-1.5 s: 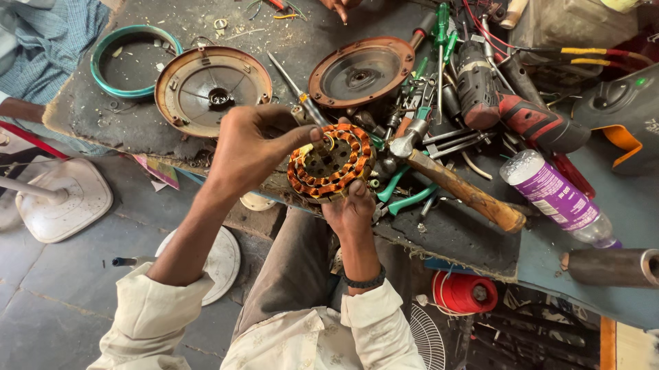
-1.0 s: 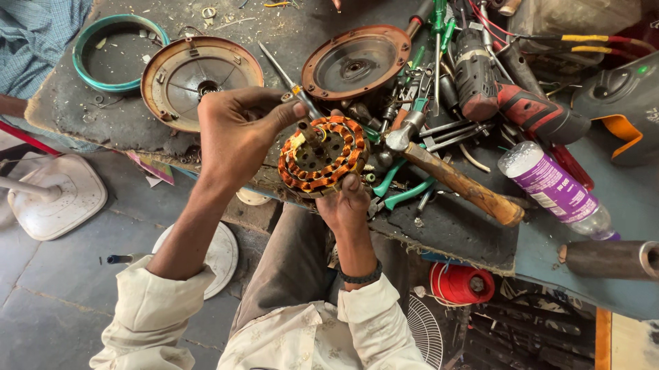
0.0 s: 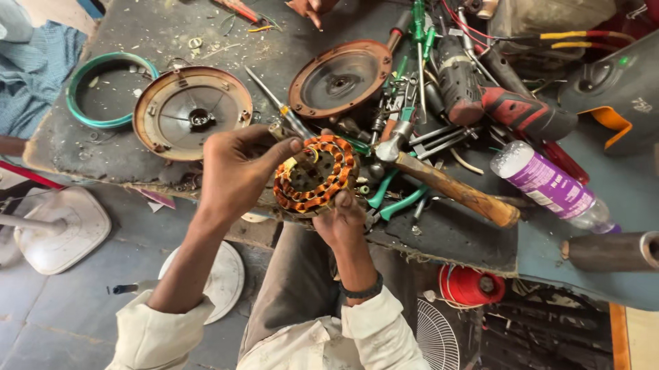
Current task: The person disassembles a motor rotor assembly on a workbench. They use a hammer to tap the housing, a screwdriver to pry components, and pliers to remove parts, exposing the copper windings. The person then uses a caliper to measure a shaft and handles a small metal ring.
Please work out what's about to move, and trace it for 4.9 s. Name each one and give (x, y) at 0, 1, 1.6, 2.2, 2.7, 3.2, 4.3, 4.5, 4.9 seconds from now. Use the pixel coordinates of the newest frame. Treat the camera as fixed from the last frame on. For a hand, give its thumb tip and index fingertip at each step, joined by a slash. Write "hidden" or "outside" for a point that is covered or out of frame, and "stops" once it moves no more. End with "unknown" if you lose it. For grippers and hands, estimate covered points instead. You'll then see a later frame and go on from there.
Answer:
left hand: (295, 145)/(289, 146) (288, 138)/(283, 126) (294, 135)/(291, 132) (296, 139)/(292, 140) (265, 120)/(270, 110) (273, 131)/(278, 119) (259, 147)/(259, 123) (264, 154)/(260, 124) (256, 129)/(257, 116)
right hand: (341, 203)/(327, 179) (340, 207)/(329, 154) (344, 200)/(331, 148) (344, 197)/(330, 148) (348, 198)/(329, 151) (354, 198)/(329, 154) (355, 195)/(334, 162) (354, 192)/(331, 165) (352, 196)/(325, 156)

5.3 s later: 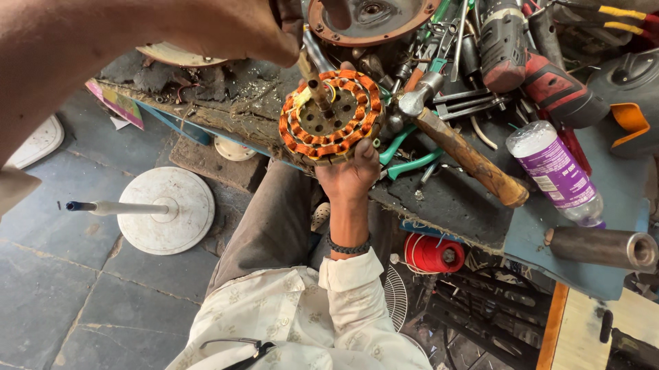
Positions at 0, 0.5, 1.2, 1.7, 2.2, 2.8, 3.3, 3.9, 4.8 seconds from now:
copper-wound motor stator with shaft: (331, 116) (332, 111) (329, 113) (329, 112) (333, 113) (299, 111) (263, 107) (249, 106) (249, 105)
green-handled screwdriver: (365, 82) (365, 82) (365, 82) (365, 82) (365, 82) (365, 82) (365, 82) (385, 79) (334, 91)
left hand: (289, 57)/(296, 41) (303, 62)/(326, 41) (283, 65)/(308, 59) (298, 63)/(312, 48) (285, 49)/(291, 36) (285, 76)/(275, 72) (269, 93)/(258, 69) (270, 103)/(258, 82) (270, 102)/(260, 81)
right hand: (368, 145)/(342, 93) (367, 140)/(348, 102) (361, 144)/(346, 108) (364, 144)/(344, 107) (365, 152)/(345, 103) (254, 176)/(356, 78) (362, 116)/(370, 106) (380, 88)/(381, 66) (312, 74)/(306, 48)

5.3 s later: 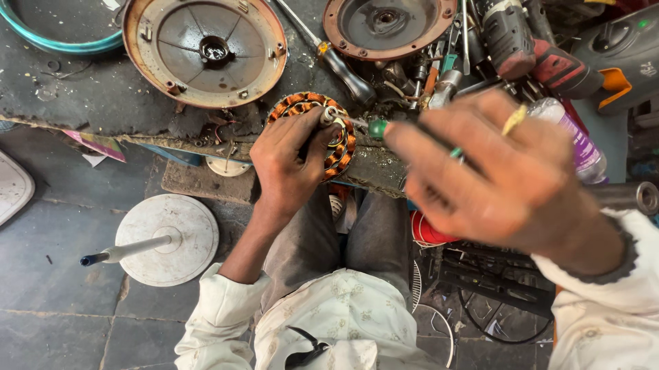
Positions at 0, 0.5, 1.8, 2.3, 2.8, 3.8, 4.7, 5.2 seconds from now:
green-handled screwdriver: (376, 128) (380, 148) (353, 110) (340, 79) (416, 96) (389, 82) stops
left hand: (334, 127)/(326, 109) (333, 125)/(325, 108) (331, 126)/(331, 103) (334, 125)/(331, 105) (334, 116)/(334, 97) (354, 119)/(354, 89) (339, 98)/(338, 72) (336, 98)/(333, 74)
right hand: (412, 150)/(401, 126) (387, 177)/(393, 154) (347, 120)/(357, 100) (341, 92)/(351, 79) (404, 93)/(412, 76) (377, 138)/(350, 119) (347, 130)/(331, 111) (352, 129)/(341, 113)

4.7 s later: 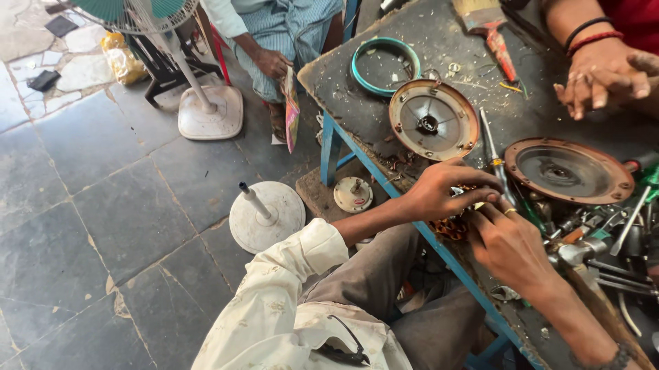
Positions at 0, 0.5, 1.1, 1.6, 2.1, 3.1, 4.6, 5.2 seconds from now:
copper-wound motor stator with shaft: (456, 213) (457, 212) (454, 226) (468, 208) (541, 227) (525, 234) (526, 285) (508, 265)
left hand: (490, 200)/(499, 186) (486, 200)/(494, 187) (475, 207)/(480, 195) (482, 192)/(480, 184) (515, 151)/(524, 160) (516, 159)/(517, 171) (518, 212)/(512, 216) (483, 192)/(488, 204)
right hand: (475, 229)/(472, 210) (478, 232)/(477, 217) (477, 244)/(474, 236) (505, 276)/(512, 247) (482, 256)/(604, 221) (490, 249)/(576, 225) (487, 309)/(570, 281) (478, 273)/(561, 256)

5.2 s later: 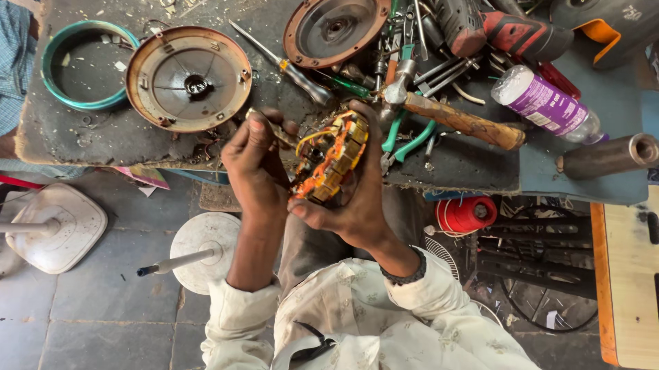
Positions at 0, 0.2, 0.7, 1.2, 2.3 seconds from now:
copper-wound motor stator with shaft: (329, 158) (322, 148) (295, 123) (291, 118) (291, 118)
left hand: (252, 119)/(276, 117) (248, 104)/(269, 102) (241, 129)/(233, 110) (246, 150)/(232, 134) (213, 185)/(206, 169)
right hand: (298, 209)/(356, 108) (289, 195)/(350, 102) (268, 158)/(331, 73) (329, 137)/(375, 80) (464, 81)/(437, 54)

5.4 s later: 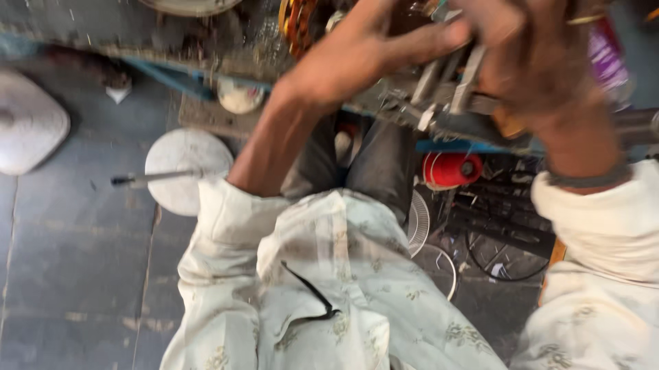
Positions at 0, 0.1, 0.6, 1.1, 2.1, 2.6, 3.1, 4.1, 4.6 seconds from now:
metal bearing puller: (448, 77) (415, 39) (379, 77) (384, 78) (380, 86) (379, 85) (381, 90) (383, 84) (372, 82)
left hand: (407, 40)/(405, 18) (415, 43)/(416, 26) (386, 71)/(377, 54) (376, 43)/(395, 34) (386, 58)/(399, 52) (388, 60)/(395, 52) (388, 65)/(395, 59) (379, 44)/(396, 45) (369, 38)/(384, 56)

